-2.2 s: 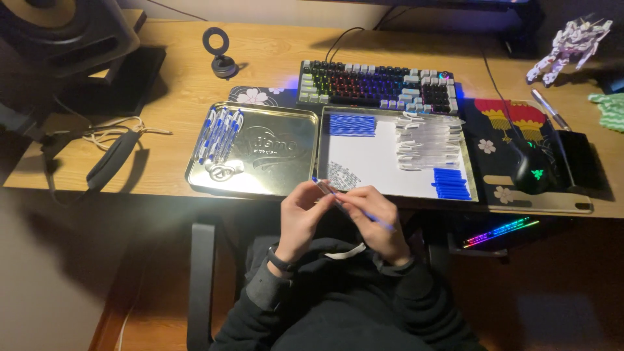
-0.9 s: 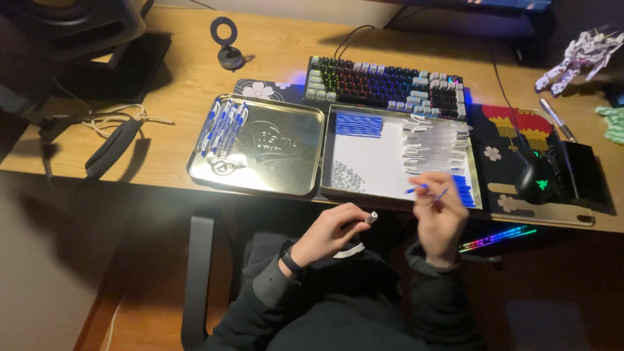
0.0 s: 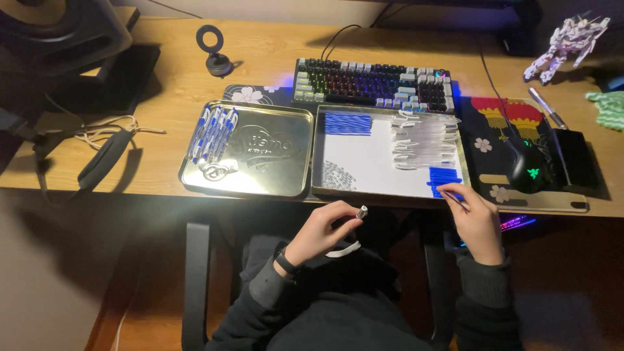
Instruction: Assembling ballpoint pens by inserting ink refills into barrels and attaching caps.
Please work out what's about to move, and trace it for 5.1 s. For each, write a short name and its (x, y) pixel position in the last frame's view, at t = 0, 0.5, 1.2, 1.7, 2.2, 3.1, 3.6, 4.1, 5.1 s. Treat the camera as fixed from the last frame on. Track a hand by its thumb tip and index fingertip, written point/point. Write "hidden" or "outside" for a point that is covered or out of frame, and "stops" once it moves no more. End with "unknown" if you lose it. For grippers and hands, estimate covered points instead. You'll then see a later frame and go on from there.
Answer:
clear pen barrel with white clip: (360, 214) (358, 214) (355, 206) (355, 207) (371, 191) (451, 113) (422, 161) (419, 165) hidden
thin blue ink refill: (456, 200) (462, 198) (464, 198) (385, 225) (396, 193) (449, 113) (437, 139) (430, 146) (366, 165)
thin blue ink refill: hidden hidden hidden hidden hidden (367, 192) (371, 192) (372, 192) (391, 229)
left hand: (358, 223)/(363, 216) (358, 221)/(363, 214) (355, 213)/(359, 196) (335, 194)/(334, 180) (357, 217)/(359, 215) (354, 216)/(357, 218) (357, 218)/(357, 220) (358, 217)/(359, 219) (372, 252)/(374, 250)
right hand: (444, 193)/(439, 186) (446, 197)/(443, 193) (447, 197)/(444, 191) (369, 231)/(364, 206) (364, 195)/(361, 186) (447, 124)/(442, 108) (432, 152)/(432, 144) (431, 155)/(427, 148) (360, 175)/(358, 170)

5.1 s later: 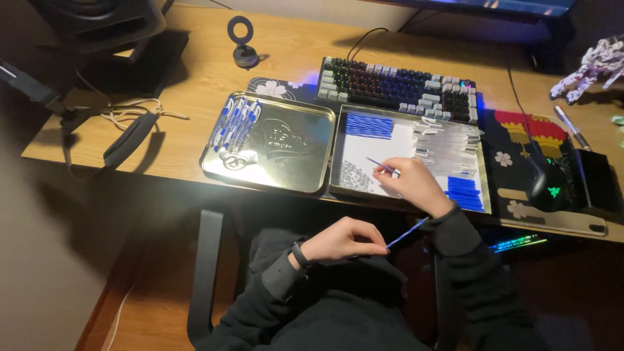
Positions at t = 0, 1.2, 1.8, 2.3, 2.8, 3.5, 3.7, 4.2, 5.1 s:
thin blue ink refill: (384, 167) (367, 154) (380, 141) hidden hidden hidden hidden hidden (427, 145)
thin blue ink refill: (407, 233) (361, 152) (366, 148) (358, 142) hidden hidden hidden hidden hidden
left hand: (385, 254)/(387, 252) (361, 204)/(375, 208) (358, 200)/(373, 210) (358, 199)/(373, 209) (356, 199)/(373, 209) (355, 199)/(372, 208) (353, 197)/(371, 207) (313, 169)/(327, 165) (252, 145)/(242, 142)
right hand: (378, 177)/(376, 172) (363, 160)/(363, 150) (378, 151)/(380, 151) (361, 142)/(363, 144) (358, 137)/(362, 132) (365, 131)/(373, 132) (363, 136)/(365, 137) (367, 127)/(365, 128) (420, 147)/(408, 150)

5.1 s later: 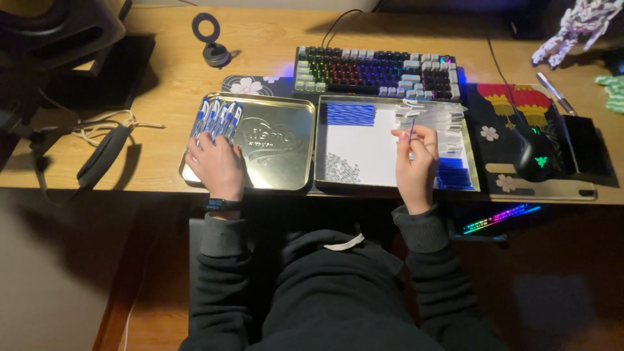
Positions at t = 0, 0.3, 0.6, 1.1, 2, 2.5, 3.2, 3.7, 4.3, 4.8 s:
thin blue ink refill: (410, 132) (427, 142) (407, 174) (369, 180) (368, 207) (371, 209) (364, 205) (366, 203) (386, 194) (378, 190)
clear pen barrel with white clip: (232, 127) (247, 121) (357, 180) (355, 196) (340, 190) (333, 186) (330, 183) (333, 187) (344, 199) (355, 203)
blue pen plunger cap: hidden hidden (383, 165) (365, 188) (316, 172) (303, 170) (300, 167) (305, 167) (320, 189) (362, 193)
left hand: (235, 149)/(224, 147) (240, 141)/(236, 139) (328, 197)/(335, 181) (349, 204)/(356, 194) (338, 191)/(334, 181) (328, 185)/(326, 178) (325, 181)/(321, 173) (328, 183)/(324, 173) (343, 199)/(340, 192) (360, 210)/(355, 200)
right hand: (403, 135)/(392, 138) (410, 144)/(395, 145) (394, 177)/(384, 162) (353, 192)/(347, 178) (349, 201)/(341, 197) (352, 201)/(341, 195) (345, 197)/(337, 192) (346, 195)/(336, 188) (366, 189)/(350, 192) (358, 196)/(353, 189)

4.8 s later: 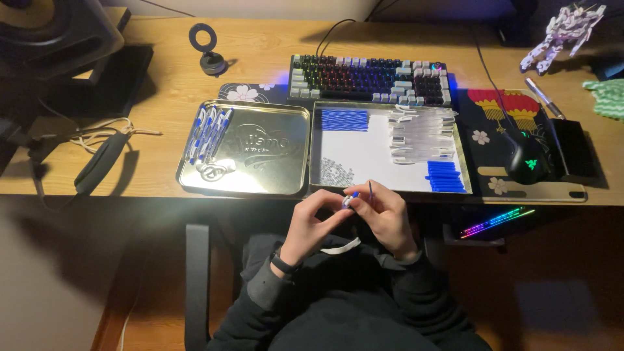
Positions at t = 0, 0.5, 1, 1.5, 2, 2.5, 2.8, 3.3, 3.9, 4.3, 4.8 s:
thin blue ink refill: (371, 192) (442, 182) (464, 188) (461, 193) hidden hidden hidden (448, 156) (436, 133) (425, 133) hidden
clear pen barrel with white clip: (347, 205) (361, 217) (359, 212) (357, 212) (351, 214) (371, 208) (393, 203) (427, 153) (423, 136) hidden hidden
blue pen plunger cap: (355, 195) (417, 183) (441, 179) (443, 184) hidden hidden hidden hidden hidden hidden hidden
left hand: (354, 212)/(348, 203) (358, 222)/(363, 218) (354, 219)/(361, 213) (353, 219)/(360, 212) (355, 214)/(357, 203) (345, 207)/(352, 197) (361, 223)/(363, 223) (363, 224)/(369, 223) (367, 224)/(373, 223) (364, 219)/(372, 219) (367, 227)/(370, 229)
right hand: (352, 198)/(347, 191) (416, 177)/(412, 174) (450, 184)/(449, 180) (446, 192)/(443, 187) (438, 197)/(433, 199) (392, 218)/(386, 207) (406, 197)/(404, 186) (418, 161)/(413, 154) (431, 135)/(430, 130) (417, 140)/(417, 137) (356, 143)/(347, 135)

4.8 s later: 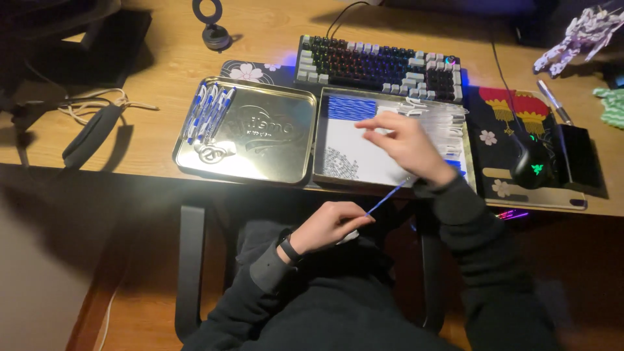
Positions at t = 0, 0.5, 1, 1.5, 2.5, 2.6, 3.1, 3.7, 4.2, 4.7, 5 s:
thin blue ink refill: hidden hidden hidden hidden hidden (356, 131) (381, 142) (382, 146) (407, 175) (388, 186) (374, 187)
thin blue ink refill: (387, 197) (337, 163) (353, 114) (344, 108) hidden hidden hidden hidden hidden hidden hidden
clear pen barrel with white clip: hidden (217, 116) (217, 116) (217, 116) (217, 116) (217, 116) (221, 111) (237, 120) (375, 203) (365, 216) (356, 214)
blue pen plunger cap: hidden hidden hidden hidden hidden hidden hidden hidden (397, 196) (381, 190) (372, 186)
left hand: (368, 221)/(371, 222) (341, 189)/(353, 188) (343, 191)/(357, 193) (344, 191)/(359, 193) (290, 165)/(305, 158) (255, 145)/(259, 136) (242, 141)/(238, 139) (233, 136)/(232, 121) (357, 213)/(367, 201) (365, 225)/(370, 216) (364, 221)/(363, 215)
right hand: (364, 134)/(356, 124) (342, 153)/(335, 156) (356, 114)/(356, 109) (353, 108)/(353, 109) (347, 119)/(346, 118) (349, 130)/(359, 142) (369, 141)/(375, 164) (373, 141)/(365, 144) (403, 168)/(380, 173) (376, 181)/(358, 186) (359, 180)/(343, 183)

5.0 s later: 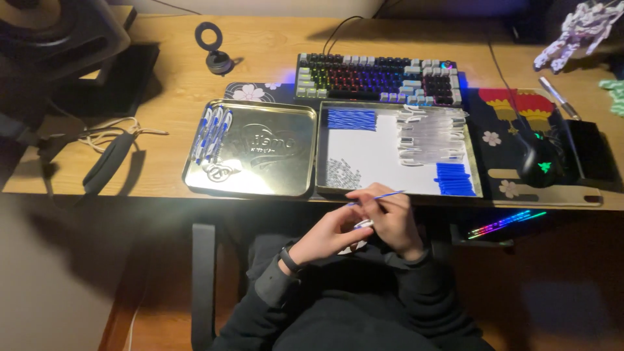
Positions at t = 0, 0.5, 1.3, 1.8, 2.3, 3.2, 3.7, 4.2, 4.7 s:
thin blue ink refill: (376, 198) (400, 195) (366, 213) (381, 201) (401, 200) (442, 198) (476, 181) (470, 192) (473, 191)
clear pen barrel with white clip: (362, 225) (355, 202) (331, 194) (344, 211) (347, 205) (365, 218) (368, 221) (367, 220) (364, 217)
blue pen plunger cap: (376, 196) (360, 191) (310, 177) (330, 192) (350, 197) (405, 197) (454, 175) (453, 185) (454, 184)
left hand: (371, 232)/(370, 225) (352, 205)/(360, 198) (326, 188)/(324, 177) (343, 204)/(339, 190) (352, 209)/(349, 196) (366, 220)/(370, 216) (367, 225)/(373, 218) (367, 224)/(372, 217) (366, 223)/(370, 213)
right hand: (362, 191)/(346, 195) (377, 184)/(360, 187) (347, 204)/(335, 194) (360, 197)/(344, 197) (357, 199)/(350, 188) (408, 190)/(404, 188) (464, 182)/(465, 171) (456, 194)/(452, 184) (458, 191)/(459, 182)

